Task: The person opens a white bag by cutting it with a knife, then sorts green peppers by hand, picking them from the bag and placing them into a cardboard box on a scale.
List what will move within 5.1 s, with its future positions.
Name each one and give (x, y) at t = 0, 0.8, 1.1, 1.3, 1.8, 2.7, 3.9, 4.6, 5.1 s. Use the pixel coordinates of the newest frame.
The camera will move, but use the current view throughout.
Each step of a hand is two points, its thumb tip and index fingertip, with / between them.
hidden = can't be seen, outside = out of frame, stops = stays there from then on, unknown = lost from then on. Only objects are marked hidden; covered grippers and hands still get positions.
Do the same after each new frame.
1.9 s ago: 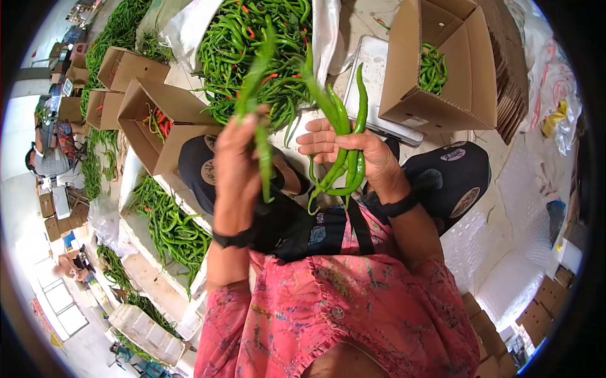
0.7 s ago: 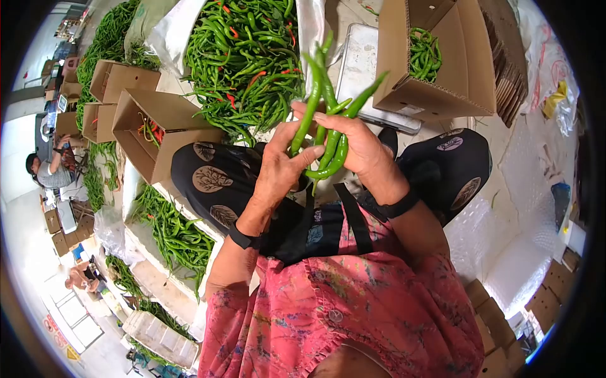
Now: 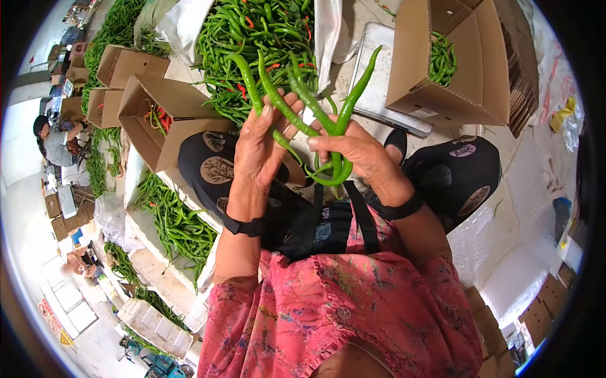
bunch of green peppers: (331, 128) (338, 117) (350, 113) (346, 113) (360, 115) (364, 102) (393, 124) (390, 132) (384, 126)
long green pepper: (258, 102) (327, 78) (352, 84) (356, 88) (192, 113) hidden hidden hidden hidden
long green pepper: hidden hidden hidden hidden hidden (349, 56) (169, 148) hidden hidden
left hand: (269, 108)/(280, 95) (326, 128)/(322, 102) (333, 129)/(332, 108) (322, 124)/(318, 111) (197, 150)/(194, 141) (363, 121)/(359, 104) (181, 170)/(174, 151) (370, 176)/(367, 170) (360, 140)/(360, 136)
right hand: (313, 144)/(305, 130) (326, 120)/(320, 104) (342, 107)/(329, 96) (338, 114)/(324, 103) (356, 111)/(338, 96) (366, 93)/(337, 71) (379, 118)/(381, 119) (383, 137)/(391, 135) (370, 126)/(368, 128)

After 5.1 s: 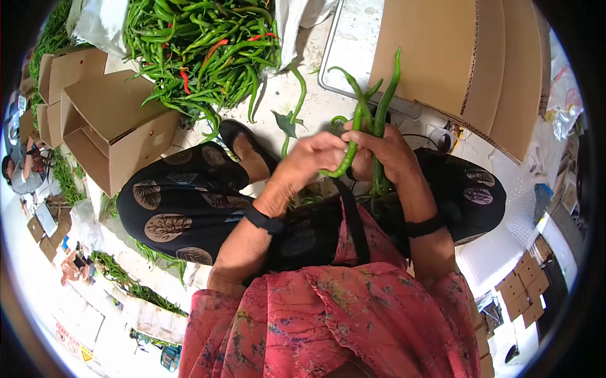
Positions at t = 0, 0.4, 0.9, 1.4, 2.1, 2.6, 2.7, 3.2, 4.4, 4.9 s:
bunch of green peppers: (369, 128) (365, 123) (363, 135) (416, 190) hidden (525, 101) hidden hidden hidden hidden
curled green pepper: (347, 158) (359, 160) (352, 181) (387, 273) (535, 100) hidden hidden hidden hidden hidden
long wavy green pepper: (296, 107) (304, 93) (290, 130) (95, 243) hidden hidden hidden hidden hidden hidden
bunch of green peppers: hidden hidden hidden hidden hidden hidden hidden hidden (67, 60) (29, 157)
red-orange pepper: hidden hidden hidden hidden hidden hidden hidden hidden (85, 79) (44, 190)
left hand: (338, 149)/(338, 142) (303, 110)/(301, 109) (304, 159)/(316, 146) (111, 257)/(104, 235) (140, 250)/(142, 250) (144, 257)/(137, 258) (140, 244)/(132, 241) (141, 44)/(132, 43) (74, 61)/(67, 53) (22, 189)/(19, 137)
right hand: (353, 134)/(349, 131) (349, 136)/(349, 132) (351, 141)/(337, 128) (415, 247)/(377, 191) unknown

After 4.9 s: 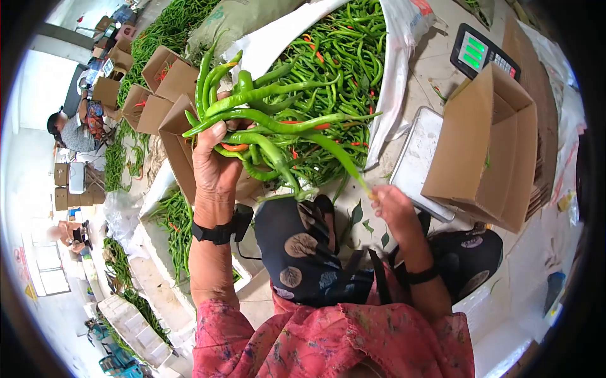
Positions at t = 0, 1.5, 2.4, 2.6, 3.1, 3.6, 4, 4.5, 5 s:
bunch of green peppers: (241, 118) (339, 218) (342, 217) (354, 219) (357, 221) (357, 229) (351, 227) (427, 217) (404, 216)
red-orange pepper: (235, 147) hidden (349, 234) (348, 235) (345, 236) (332, 225) (369, 219) (409, 210) (381, 203)
small bunch of green peppers: hidden hidden hidden hidden hidden hidden hidden (320, 222) (330, 213)
left hand: (222, 128)/(227, 96) (340, 228)/(340, 198) (351, 230)/(350, 201) (362, 234)/(356, 211) (333, 220)/(343, 217) (296, 207)/(312, 206) (304, 209)/(319, 213) (298, 216)/(320, 202) (357, 230)/(357, 210)
right hand: (382, 193)/(373, 191) (364, 226)/(367, 213) (377, 228)/(373, 219) (379, 226)/(375, 216) (372, 212)/(367, 209) (364, 247)/(366, 244) (358, 242)/(351, 230) (411, 214)/(406, 210) (375, 225)/(374, 217)

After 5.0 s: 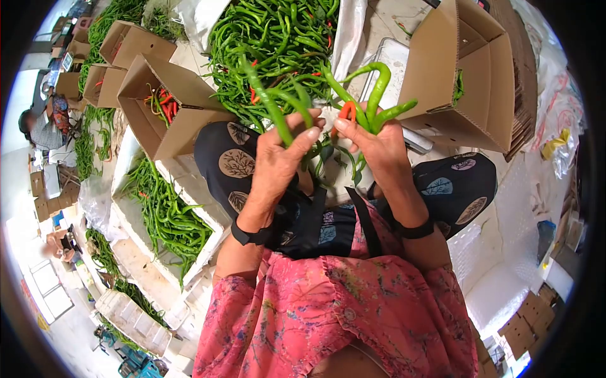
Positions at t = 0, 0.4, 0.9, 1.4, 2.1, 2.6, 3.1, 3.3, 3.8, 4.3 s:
bunch of green peppers: (371, 112) (388, 119) (285, 107) (197, 37) (318, 88) (320, 95) (391, 121) (390, 118) (390, 116) (401, 118)
red-orange pepper: (346, 113) (283, 104) (207, 89) (147, 79) (153, 90) hidden hidden hidden hidden hidden
small bunch of green peppers: (284, 118) (285, 133) (198, 118) (114, 111) (100, 117) (132, 103) (320, 98) (348, 108) hidden hidden
left hand: (318, 131)/(316, 114) (282, 106)/(286, 95) (204, 96)/(206, 81) (137, 98)/(144, 88) (112, 109)/(112, 103) (129, 110)/(141, 76) (347, 140)/(335, 104) (368, 139)/(357, 105) (374, 145)/(374, 110) (360, 139)/(363, 112)
right hand: (338, 124)/(337, 117) (352, 131)/(353, 123) (253, 133)/(258, 126) (169, 55)/(177, 50) (310, 65)/(307, 68) (316, 83)/(300, 66) (382, 117)/(369, 90) (377, 125)/(374, 94) (380, 124)/(379, 91) (394, 130)/(399, 98)

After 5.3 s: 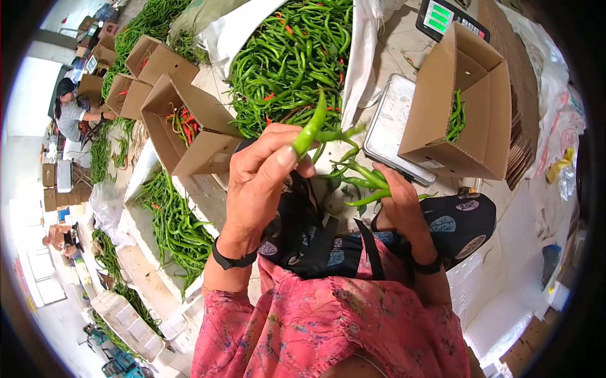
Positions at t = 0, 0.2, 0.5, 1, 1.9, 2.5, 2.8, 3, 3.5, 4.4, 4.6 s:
bunch of green peppers: (369, 181) (391, 180) (478, 160) (522, 117) hidden hidden hidden hidden hidden hidden hidden
small bunch of green peppers: (312, 130) (286, 133) (156, 141) hidden hidden hidden hidden hidden hidden hidden hidden
large bunch of green peppers: hidden hidden hidden hidden hidden hidden hidden (299, 126) (303, 127) (259, 100) (237, 91)
small bunch of green peppers: hidden hidden hidden hidden hidden hidden (359, 186) (359, 167) (354, 152) stops
left hand: (283, 151)/(307, 138) (249, 144)/(275, 133) (143, 164)/(143, 150) (151, 224)/(146, 218) (323, 174)/(328, 170) (315, 160)/(313, 151) (307, 160)/(312, 150) (298, 148)/(298, 132) (312, 141)/(308, 129) (249, 109)/(263, 98) (218, 89)/(244, 89)
right hand: (386, 192)/(380, 163) (391, 192)/(388, 166) (489, 150)/(477, 128) (526, 100)/(518, 92) (351, 186)/(355, 180) (346, 193)/(347, 186) (355, 188)/(359, 181) (350, 166)/(353, 170) (349, 156)/(350, 158) (343, 137)/(331, 140) (344, 136)/(326, 142)

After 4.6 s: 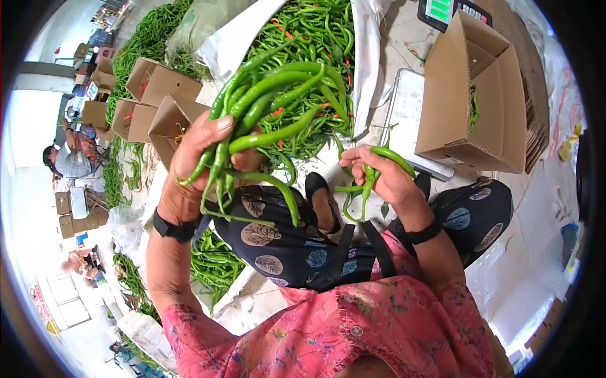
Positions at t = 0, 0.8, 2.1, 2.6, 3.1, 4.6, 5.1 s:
large bunch of green peppers: (248, 118) (326, 174) (319, 176) (315, 182) (317, 187) (301, 192) (351, 196)
small bunch of green peppers: (374, 168) (396, 197) (392, 183) (382, 171) (383, 172) (394, 198) (401, 191)
left hand: (228, 121)/(255, 114) (322, 196)/(332, 171) (321, 192)/(329, 163) (314, 183)/(323, 167) (332, 195)/(330, 181) (310, 198)/(318, 183) (358, 221)/(359, 203)
right hand: (363, 149)/(345, 155) (391, 179)/(368, 177) (375, 176)/(370, 167) (381, 157)/(369, 152) (383, 160)/(368, 154) (383, 202)/(384, 196) (388, 185)/(381, 177)

